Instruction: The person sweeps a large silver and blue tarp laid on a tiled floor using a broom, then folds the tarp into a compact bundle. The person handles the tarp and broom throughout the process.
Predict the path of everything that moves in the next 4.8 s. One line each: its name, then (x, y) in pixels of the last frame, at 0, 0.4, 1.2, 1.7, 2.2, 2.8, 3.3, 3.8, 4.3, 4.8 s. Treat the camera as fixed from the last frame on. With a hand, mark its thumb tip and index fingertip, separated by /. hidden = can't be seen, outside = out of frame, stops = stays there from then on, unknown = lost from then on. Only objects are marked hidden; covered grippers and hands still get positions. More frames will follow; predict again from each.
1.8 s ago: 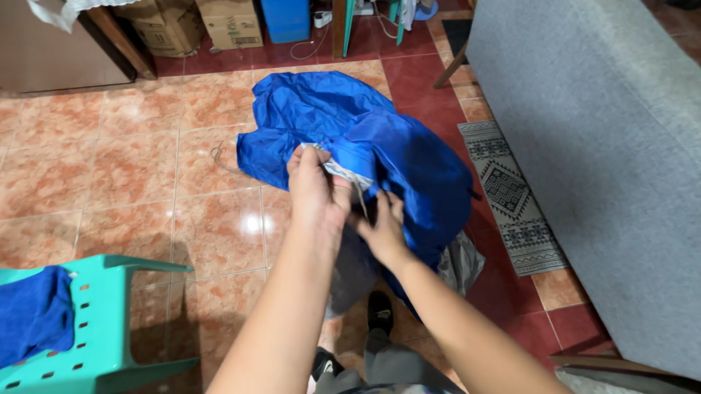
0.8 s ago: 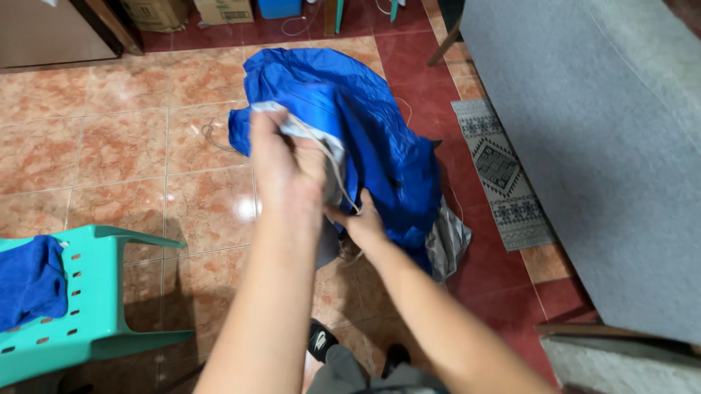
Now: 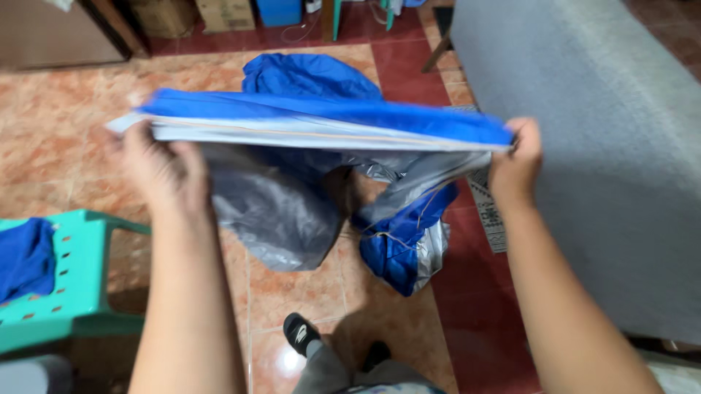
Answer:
blue and silver tarp: (334, 148) (337, 164) (358, 194) (364, 255) (373, 292) (368, 377) outside outside outside outside
left hand: (137, 103)/(116, 99) (381, 229)/(385, 210) (275, 249)/(293, 240) (354, 367)/(370, 366) outside outside outside outside outside outside
right hand: (497, 135)/(502, 132) (336, 242)/(323, 214) (509, 256)/(489, 239) outside/(383, 393) outside outside outside outside outside outside

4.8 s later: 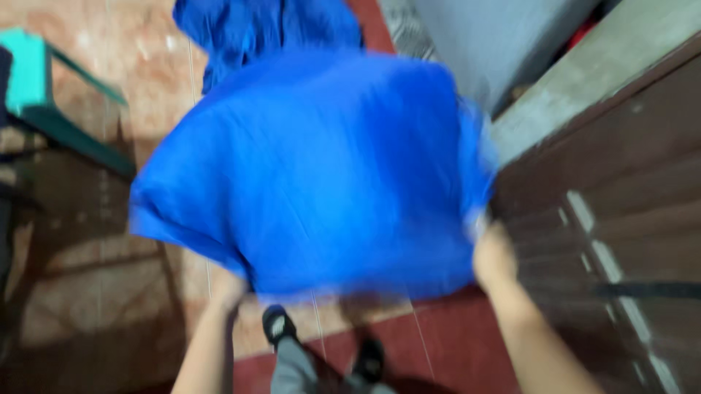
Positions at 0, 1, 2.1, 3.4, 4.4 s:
blue and silver tarp: (318, 153) (317, 242) (338, 274) (293, 265) (292, 282)
left hand: (217, 250)/(204, 236) (258, 348)/(247, 328) (316, 374)/(326, 364) (196, 349)/(196, 331) (193, 291)/(221, 289)
right hand: (487, 228)/(493, 218) (471, 316)/(471, 311) (500, 333)/(503, 325) (250, 344)/(250, 314) (243, 318)/(245, 315)

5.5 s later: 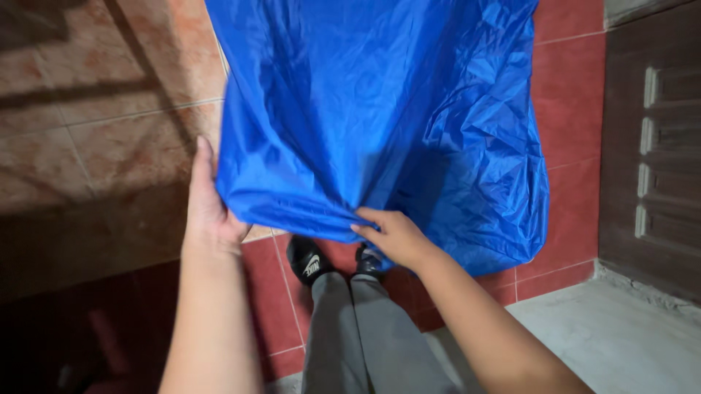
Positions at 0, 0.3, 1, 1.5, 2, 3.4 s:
blue and silver tarp: (383, 109) (337, 114) (319, 133) hidden hidden hidden
left hand: (207, 144)/(245, 137) (76, 225)/(51, 215) (157, 311)/(114, 296) unknown
right hand: (355, 231)/(356, 221) (335, 241)/(326, 228) (351, 277)/(326, 242) (156, 324)/(88, 268) unknown

